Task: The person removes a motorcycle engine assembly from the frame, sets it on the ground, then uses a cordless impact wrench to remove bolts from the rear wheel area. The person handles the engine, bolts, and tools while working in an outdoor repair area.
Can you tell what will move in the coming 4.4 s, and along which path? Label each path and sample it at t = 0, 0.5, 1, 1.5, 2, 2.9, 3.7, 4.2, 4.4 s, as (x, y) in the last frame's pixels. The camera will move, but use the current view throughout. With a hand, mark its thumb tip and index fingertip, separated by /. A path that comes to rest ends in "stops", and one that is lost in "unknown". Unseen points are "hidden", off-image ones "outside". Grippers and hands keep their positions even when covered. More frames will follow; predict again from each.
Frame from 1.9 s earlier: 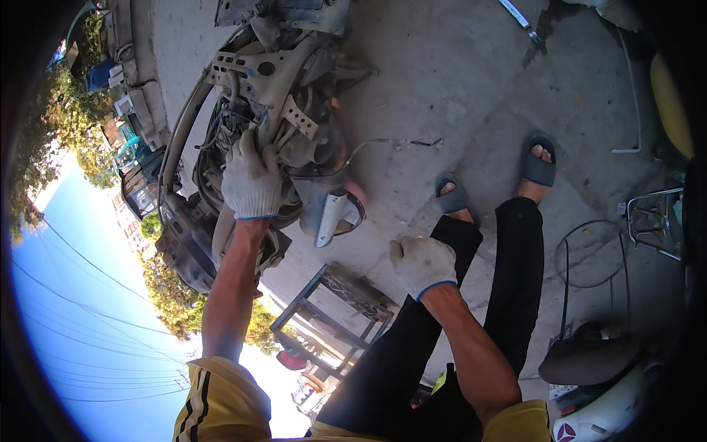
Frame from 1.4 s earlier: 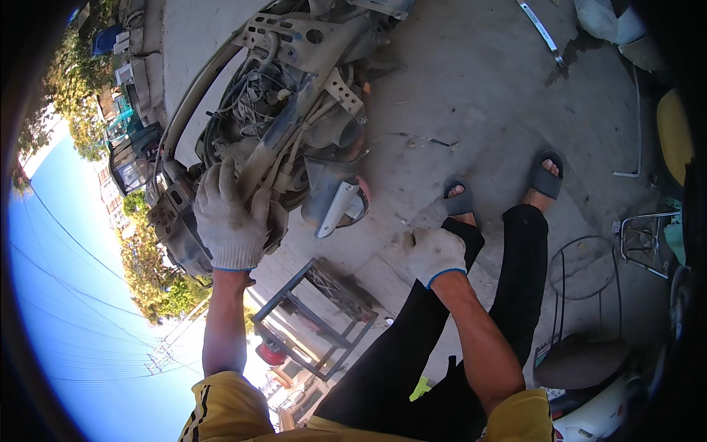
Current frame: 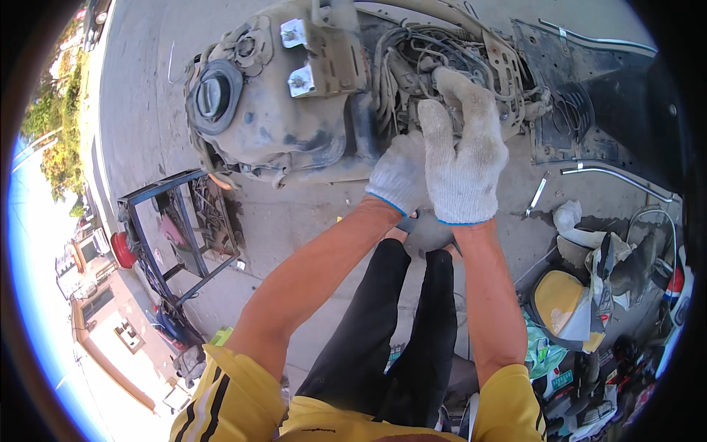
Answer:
left hand: (438, 163)/(430, 151) (483, 167)/(478, 150) (351, 264)/(351, 254) (225, 242)/(231, 240) (215, 97)/(209, 72) (186, 86)/(191, 78) outside outside outside
right hand: (427, 109)/(445, 79) (206, 110)/(197, 82) (235, 112)/(207, 83) (242, 123)/(222, 88) (251, 140)/(234, 102) (233, 155)/(225, 114) (254, 69)/(268, 57) (245, 54)/(262, 44) (241, 53)/(260, 47)

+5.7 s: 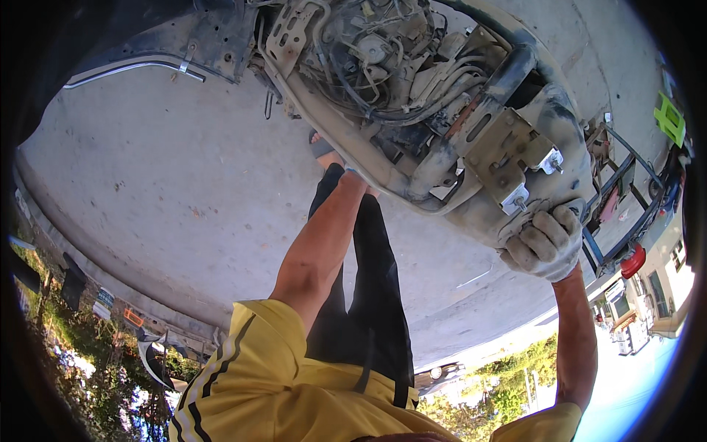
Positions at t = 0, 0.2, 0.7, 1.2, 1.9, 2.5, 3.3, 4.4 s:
left hand: (369, 126)/(375, 119) (366, 122)/(372, 115) (344, 139)/(349, 137) (318, 154)/(318, 149) (430, 178)/(417, 162) (421, 177)/(410, 159) (389, 160)/(364, 122) (401, 274)/(386, 266)
right hand: (514, 242)/(515, 245) (510, 241)/(514, 245) (511, 244)/(516, 243) (503, 247)/(510, 237) (507, 242)/(512, 235) (504, 242)/(508, 235) (537, 302)/(555, 295) (622, 271)/(617, 262)

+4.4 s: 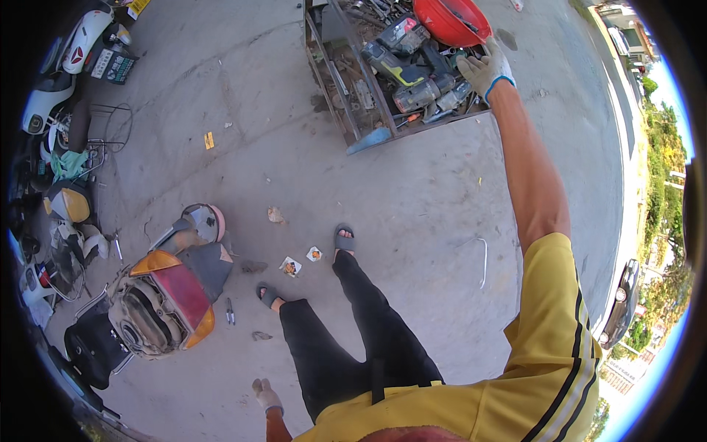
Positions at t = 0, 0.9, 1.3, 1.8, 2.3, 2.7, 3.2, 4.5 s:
cordless impact wrench: (422, 80) (422, 80) (422, 80) (422, 80) (406, 68) (392, 60) (381, 67) (414, 354)
red hard hat holding sockets: (452, 18) (452, 18) (452, 18) (452, 18) (452, 18) (452, 18) (455, 14) (287, 284)
yellow-green cordless angle grinder: (395, 65) (395, 65) (395, 65) (401, 73) (396, 47) outside hidden hidden
left hand: (263, 379)/(256, 378) (296, 384)/(289, 384) (299, 385)/(293, 384) (272, 347)/(262, 341) (278, 192)/(267, 172) (380, 24)/(362, 5) outside (276, 301)/(273, 302)

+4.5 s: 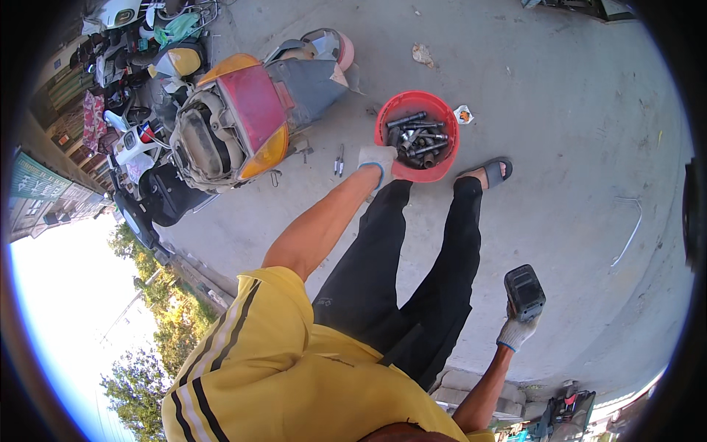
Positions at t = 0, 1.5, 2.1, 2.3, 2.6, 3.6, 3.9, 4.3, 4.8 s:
cordless impact wrench: (524, 301) (438, 204) (436, 195) (437, 185) (432, 178) stops
left hand: (395, 153)/(391, 155) (387, 198)/(390, 190) (376, 180)/(384, 171) (362, 175)/(367, 170) (326, 154)/(325, 150) (264, 162)/(259, 159) stops
right hand: (522, 307)/(537, 298) (431, 208)/(430, 198) (432, 197)/(431, 188) (436, 188)/(432, 179) (429, 189)/(429, 183) (443, 184)/(437, 192) (441, 183)/(436, 178) stops

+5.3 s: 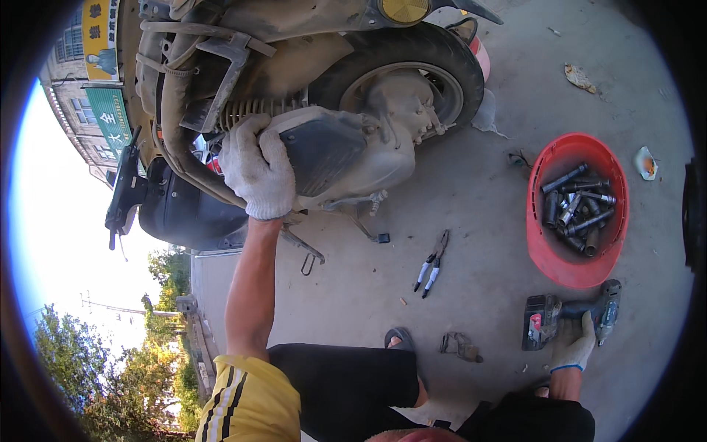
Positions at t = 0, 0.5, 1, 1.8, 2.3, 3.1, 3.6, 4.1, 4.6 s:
cordless impact wrench: (574, 313) (570, 353) (561, 350) (560, 353) (566, 354) (569, 354) (572, 355) (555, 351) (518, 317)
long dark socket: (564, 178) (564, 178) (564, 178) (564, 178) (564, 178) (564, 178) (569, 176) (503, 208) (454, 236)
left hand: (267, 133)/(265, 118) (273, 127)/(269, 117) (273, 128)/(267, 118) (274, 124)/(267, 120) (269, 129)/(257, 116) (528, 194)/(530, 180) (563, 177)/(564, 168) (498, 176)/(501, 182) (442, 212)/(452, 218)
right hand: (591, 312)/(583, 306) (584, 332)/(582, 331) (570, 329)/(571, 329) (569, 334)/(570, 335) (579, 332)/(576, 337) (585, 336)/(574, 345) (585, 335)/(575, 345) (548, 343)/(545, 343) (493, 318)/(500, 299)

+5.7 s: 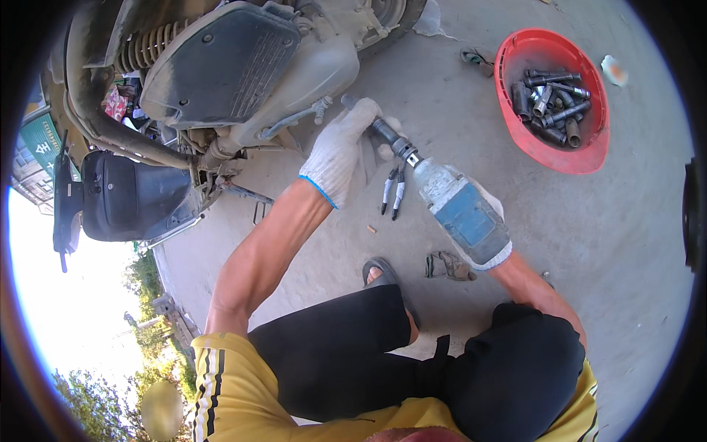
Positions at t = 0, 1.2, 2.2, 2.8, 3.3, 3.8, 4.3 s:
cordless impact wrench: (462, 215) (434, 187) (378, 137) (443, 209) (507, 219) (519, 232) (512, 227)
long dark socket: (378, 124) (369, 95) (314, 60) (433, 93) (527, 89) (561, 125) (561, 125)
left hand: (372, 103)/(380, 112) (380, 91)/(383, 102) (309, 50)/(329, 62) (427, 79)/(443, 97) (529, 74)/(534, 88) (546, 75)/(549, 67) (541, 85)/(535, 66)
right hand: (437, 208)/(433, 181) (426, 184)/(422, 153) (379, 132)/(375, 113) (435, 209)/(431, 181) (505, 203)/(490, 187) (529, 216)/(515, 197) (515, 209)/(507, 193)

